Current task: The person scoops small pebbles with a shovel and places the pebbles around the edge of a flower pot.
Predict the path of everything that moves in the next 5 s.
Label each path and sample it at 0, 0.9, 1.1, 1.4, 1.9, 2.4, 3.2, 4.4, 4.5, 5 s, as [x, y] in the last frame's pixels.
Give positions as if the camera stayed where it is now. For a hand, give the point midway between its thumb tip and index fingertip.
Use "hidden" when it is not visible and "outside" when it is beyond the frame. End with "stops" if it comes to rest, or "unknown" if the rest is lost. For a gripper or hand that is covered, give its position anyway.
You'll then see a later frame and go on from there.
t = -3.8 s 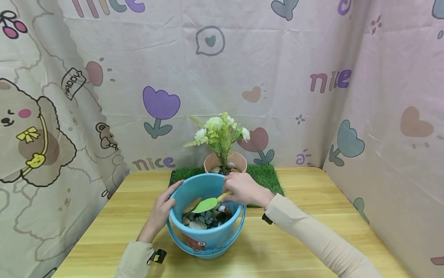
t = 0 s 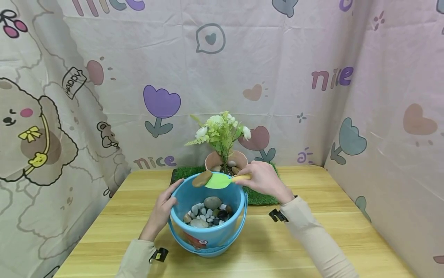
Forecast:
green toy shovel with yellow handle: [230, 172] [237, 166] [237, 167] [236, 167] [240, 167] [239, 165] hidden hidden hidden hidden
flat brown pebble: [203, 179] [220, 162] [220, 163] [218, 165] [226, 172] hidden hidden hidden hidden hidden
right hand: [231, 182] [241, 169] [242, 169] [240, 169] [244, 167] [245, 165] [236, 178] [230, 197] stops

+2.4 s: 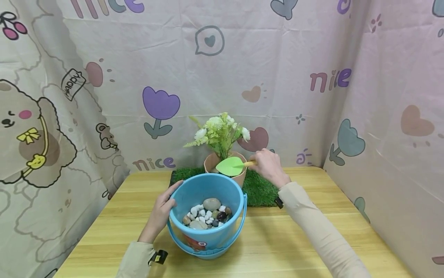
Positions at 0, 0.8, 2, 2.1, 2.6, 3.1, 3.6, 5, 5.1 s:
large grey oval pebble: [212, 204] [212, 204] [212, 204] [212, 204] [212, 204] [212, 203] [211, 200] [199, 190] [198, 190]
right hand: [244, 166] [235, 180] [229, 199] [228, 199] [228, 202] [227, 202] [224, 200] [224, 194] [223, 194]

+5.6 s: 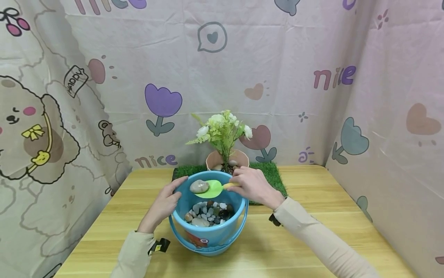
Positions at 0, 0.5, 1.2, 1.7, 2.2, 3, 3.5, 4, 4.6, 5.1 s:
large grey oval pebble: [199, 187] [198, 183] [209, 169] [219, 160] [224, 164] hidden hidden [226, 172] [226, 172] hidden
right hand: [226, 192] [225, 189] [234, 177] [240, 168] [242, 168] [238, 170] [239, 162] [243, 160] [238, 156] [247, 152]

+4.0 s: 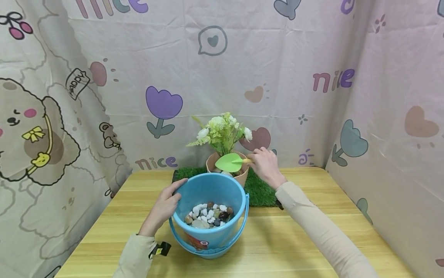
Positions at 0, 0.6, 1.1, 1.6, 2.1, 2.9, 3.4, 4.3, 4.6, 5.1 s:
small olive pebble: [217, 212] [217, 212] [217, 212] [217, 212] [217, 212] [217, 212] [215, 210] [212, 205] stops
small glossy dark brown pebble: [223, 215] [223, 215] [223, 215] [223, 215] [223, 215] [223, 215] [223, 215] [219, 205] [218, 201] [218, 201]
right hand: [243, 161] [238, 158] [247, 154] [245, 158] [242, 160] [234, 186] [234, 198] [229, 201] [228, 199] [225, 199]

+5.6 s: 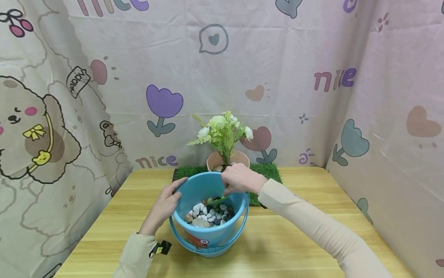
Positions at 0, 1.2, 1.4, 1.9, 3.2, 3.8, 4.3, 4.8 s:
small olive pebble: [210, 200] hidden hidden [204, 197] [191, 190] [188, 186] [199, 189] [204, 185]
small glossy dark brown pebble: hidden hidden hidden [211, 195] [199, 188] [196, 186] [207, 188] [212, 185]
right hand: [224, 197] [221, 194] [221, 193] [220, 194] [221, 190] [221, 189] [225, 189] [229, 188]

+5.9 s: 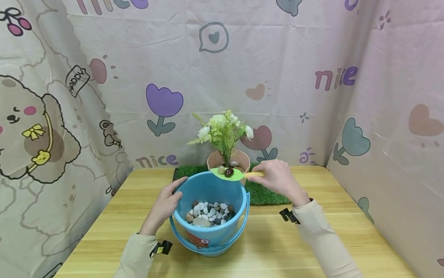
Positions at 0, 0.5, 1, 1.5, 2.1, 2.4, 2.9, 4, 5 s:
small olive pebble: [221, 170] [235, 159] [224, 163] hidden hidden hidden hidden hidden hidden
small glossy dark brown pebble: [229, 172] [242, 161] [229, 164] [219, 159] hidden hidden hidden hidden hidden
right hand: [246, 179] [254, 167] [243, 169] [238, 165] [238, 167] [236, 167] [235, 173] [224, 197] [224, 212]

